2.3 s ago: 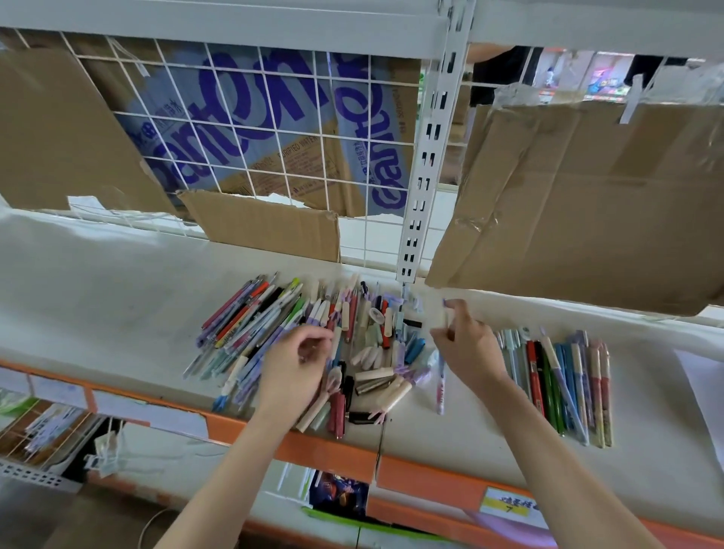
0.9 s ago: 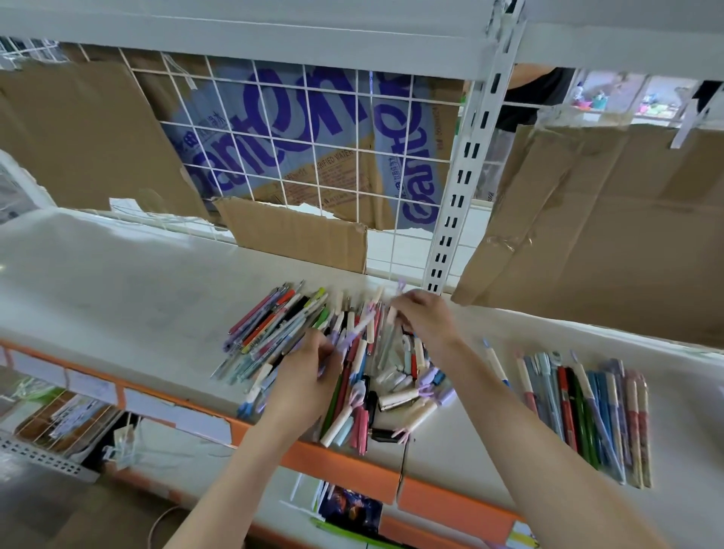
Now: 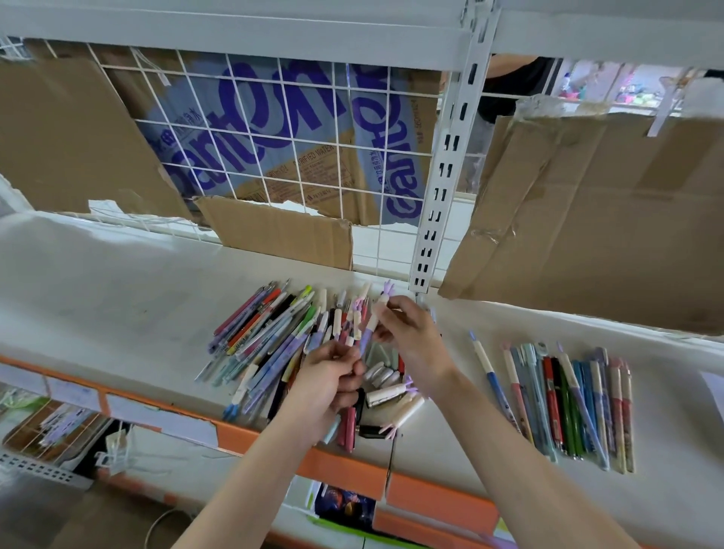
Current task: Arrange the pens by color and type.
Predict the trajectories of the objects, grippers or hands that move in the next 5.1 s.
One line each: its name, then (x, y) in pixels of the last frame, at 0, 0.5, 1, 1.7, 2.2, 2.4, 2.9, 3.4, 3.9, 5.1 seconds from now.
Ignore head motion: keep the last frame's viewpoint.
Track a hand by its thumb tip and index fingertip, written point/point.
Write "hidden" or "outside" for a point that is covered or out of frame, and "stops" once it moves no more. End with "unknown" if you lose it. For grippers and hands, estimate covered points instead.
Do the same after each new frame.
lavender and cream pen: (369, 331) (468, 391) (493, 377) stops
purple and cream pen: hidden (322, 340) (321, 349) (335, 340) (359, 348) (383, 338) (475, 410) (474, 392) (473, 373) (473, 373)
cream pen cap with lavender tip: (381, 303) (459, 323) (488, 354) (488, 354) (488, 354) (488, 354) hidden hidden hidden hidden
cream pen cap with purple tip: hidden hidden hidden (386, 302) (382, 323) (397, 314) (461, 342) (464, 349) (467, 356) (467, 356)
cream pen cap with violet tip: hidden hidden hidden hidden hidden hidden hidden hidden (364, 307) (384, 309)
left hand: (358, 353)/(351, 358) (319, 337)/(306, 341) (316, 343)/(308, 348) (332, 345)/(332, 353) (352, 353)/(350, 370) (378, 343)/(382, 362) (316, 356)/(317, 354) (331, 368)/(321, 364) (316, 351)/(309, 366) (315, 346)/(315, 351)
right hand: (375, 306)/(373, 319) (448, 326)/(454, 311) (425, 325)/(421, 314) (387, 299)/(386, 302) (378, 321)/(384, 336) (396, 305)/(392, 314) (452, 340)/(457, 330) (433, 346)/(424, 339) (366, 308)/(366, 317) (386, 308)/(397, 309)

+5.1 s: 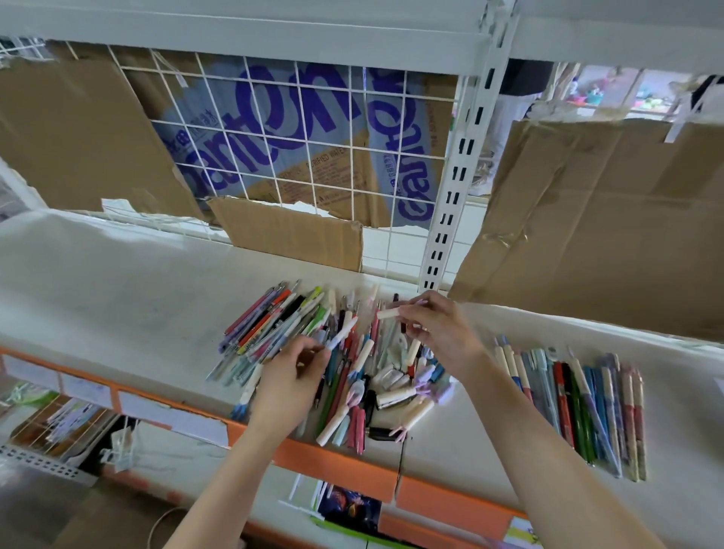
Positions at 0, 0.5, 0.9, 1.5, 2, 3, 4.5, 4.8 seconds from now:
light blue and cream pen: (330, 345) (339, 348) (332, 348) (360, 355) (354, 353) (439, 354) (491, 382) (491, 382)
cream pen cap with violet tip: (395, 311) (393, 327) hidden hidden hidden hidden hidden hidden
cream pen cap with blue tip: (362, 358) (362, 358) (361, 364) (403, 311) (410, 300) (432, 311) (485, 360) (485, 360)
left hand: (325, 347)/(326, 351) (325, 351)/(326, 356) (319, 352)/(323, 356) (341, 356)/(345, 361) (339, 351)/(342, 357) (318, 347)/(321, 354) (339, 354)/(336, 368) (345, 352)/(345, 366)
right hand: (397, 310)/(408, 311) (378, 338)/(381, 324) (374, 361)/(357, 350) (398, 316)/(396, 310) (404, 303)/(407, 302) (421, 311)/(427, 298) (388, 307)/(384, 310) (400, 301)/(398, 302)

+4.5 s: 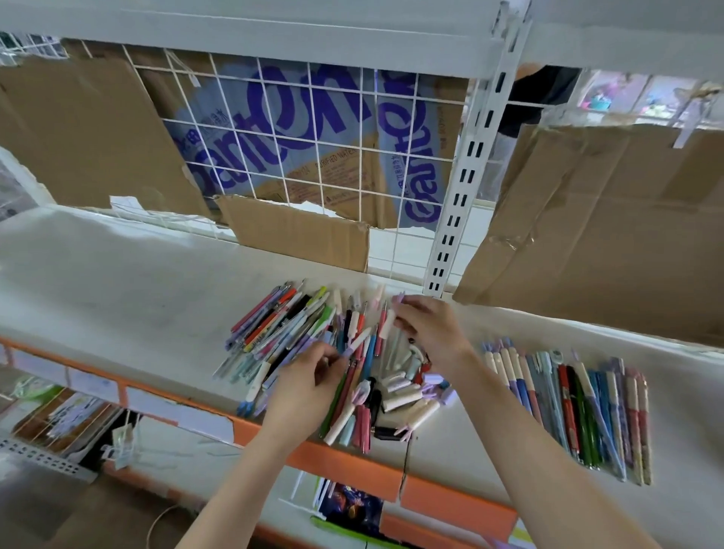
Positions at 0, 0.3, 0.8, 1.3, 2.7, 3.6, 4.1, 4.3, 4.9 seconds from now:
periwinkle and cream pen: (348, 352) (357, 350) (370, 350) (484, 408) hidden (485, 379) (485, 379) (525, 443) (515, 430)
slim pink pen: hidden hidden hidden hidden (363, 363) (406, 350) (503, 420) (527, 440) (549, 450)
cream pen cap with purple tip: (389, 319) (400, 310) (390, 325) (477, 337) hidden (483, 368) stops
small pink pen cap: hidden hidden hidden hidden (393, 335) (404, 320) (480, 356) hidden hidden
left hand: (346, 353)/(343, 367) (351, 352)/(351, 365) (365, 348)/(372, 368) (362, 353)/(355, 356) (348, 350)/(350, 351) (377, 342)/(383, 355) (373, 398)/(361, 392) (376, 383)/(364, 378) (396, 328)/(376, 339)
right hand: (394, 307)/(390, 310) (407, 302)/(404, 302) (391, 319)/(383, 333) (472, 341)/(473, 328) (395, 335)/(388, 332) (386, 326)/(391, 317) (469, 352)/(474, 344) (481, 362)/(487, 352) (376, 373)/(388, 374)

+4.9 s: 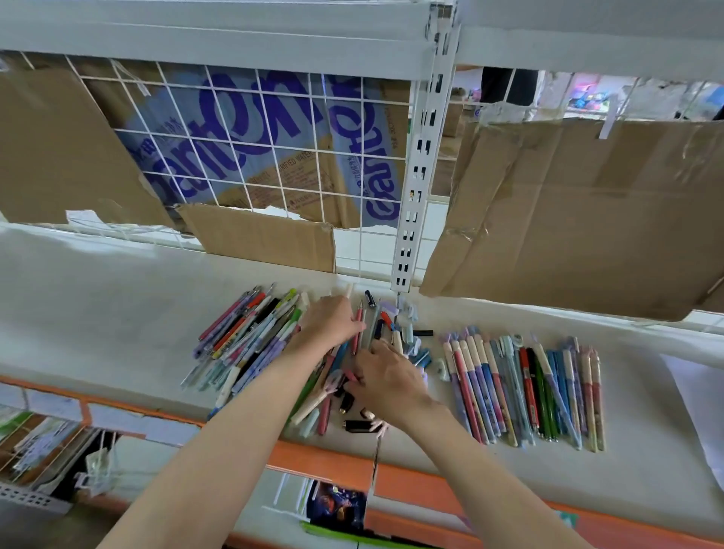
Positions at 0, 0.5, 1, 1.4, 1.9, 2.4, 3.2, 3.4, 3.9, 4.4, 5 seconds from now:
translucent pink pen: (358, 326) (357, 320) (356, 339) (361, 341) (373, 330) (448, 380) (443, 397) (443, 397) (485, 420) (479, 429) (479, 429)
pink and cream pen: hidden hidden hidden hidden hidden hidden hidden hidden (328, 365) (331, 367) (316, 354)
translucent pink pen cap: hidden (393, 325) (400, 320) (388, 331) (399, 313) (443, 341) hidden hidden hidden hidden hidden
left hand: (366, 325)/(346, 337) (365, 319)/(353, 333) (340, 345)/(344, 343) (346, 342)/(343, 349) (358, 336)/(363, 349) (331, 344)/(330, 341) (335, 357)/(337, 354) (331, 360)/(334, 358) (314, 364)/(312, 362) (327, 364)/(316, 368) (316, 357)/(311, 364)
right hand: (345, 369)/(357, 368) (396, 325)/(396, 334) (404, 317)/(398, 317) (391, 333)/(384, 328) (380, 314)/(379, 327) (438, 331)/(442, 325) (450, 354)/(447, 352) (456, 351)/(449, 352) (463, 362)/(448, 347) (389, 332)/(384, 336) (399, 335)/(403, 340)

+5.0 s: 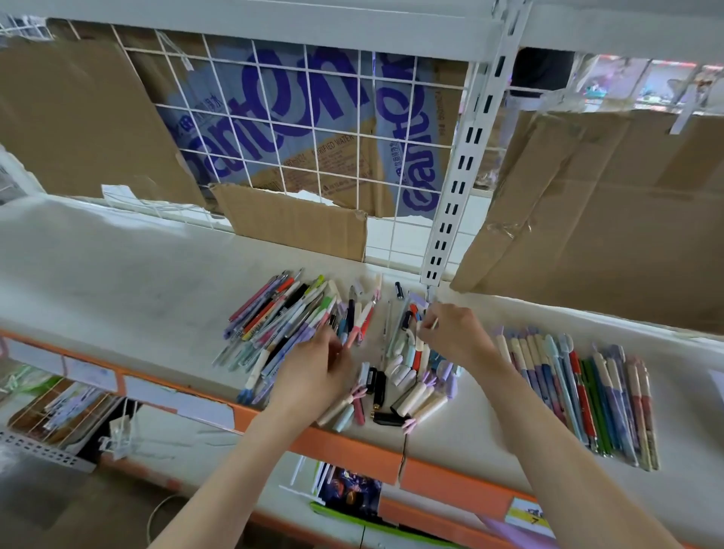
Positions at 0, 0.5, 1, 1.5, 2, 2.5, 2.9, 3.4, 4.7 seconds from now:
pink and cream pen: (347, 343) (362, 342) (357, 348) (349, 365) (345, 345) (372, 331) (388, 334) (427, 334) (513, 368)
cream pen cap with pink tip: (377, 290) (377, 290) (377, 290) (377, 291) (401, 293) (421, 311) (428, 304) (432, 310) hidden
left hand: (347, 347)/(342, 353) (355, 351)/(347, 357) (349, 352)/(348, 351) (351, 363)/(338, 370) (348, 357)/(340, 362) (360, 338)/(359, 341) (371, 339)/(372, 344) (402, 348)/(409, 359) (349, 370)/(348, 367)
right hand: (430, 330)/(433, 335) (415, 329)/(436, 342) (416, 335)/(437, 347) (388, 295)/(383, 295) (399, 295)/(393, 295) (432, 300)/(425, 305) (437, 294)/(431, 298) (432, 296)/(419, 302) (427, 350)/(418, 350)

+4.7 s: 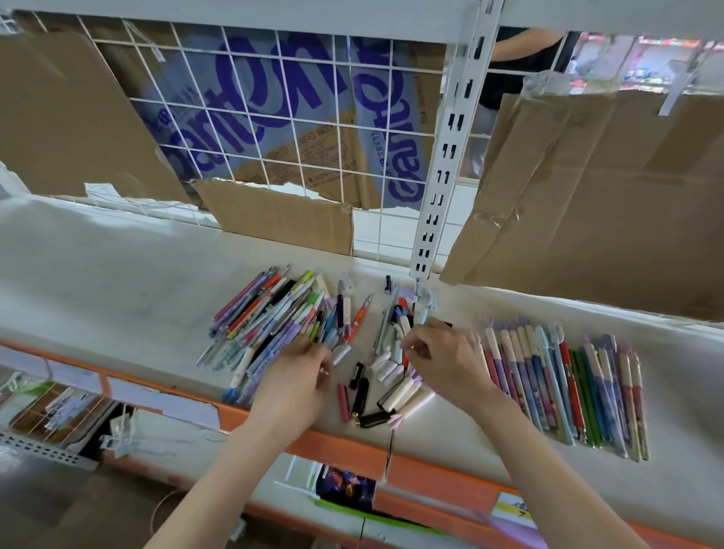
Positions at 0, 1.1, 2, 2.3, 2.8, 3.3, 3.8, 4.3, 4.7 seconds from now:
navy blue pen: (340, 311) (346, 303) (330, 348) (336, 336) (344, 338) (369, 343) (445, 336) (492, 415) (495, 423)
orange pen: (358, 320) (358, 320) (358, 320) (358, 320) (358, 320) (358, 320) (358, 320) (358, 320) (374, 317)
navy pen cap: hidden hidden (396, 314) (390, 317) (394, 301) (389, 324) (456, 303) hidden hidden
left hand: (334, 366)/(333, 364) (352, 302)/(335, 315) (333, 344)/(339, 338) (336, 346)/(341, 341) (341, 350)/(345, 346) (359, 351)/(353, 354) (363, 344)/(366, 340) (347, 353)/(347, 349) (373, 312)/(368, 307)
right hand: (413, 344)/(405, 345) (360, 389)/(341, 368) (391, 311)/(393, 312) (385, 306)/(386, 301) (401, 291)/(400, 291) (393, 313)/(403, 319) (441, 306)/(453, 288) (470, 349)/(460, 343) (436, 311)/(437, 312)

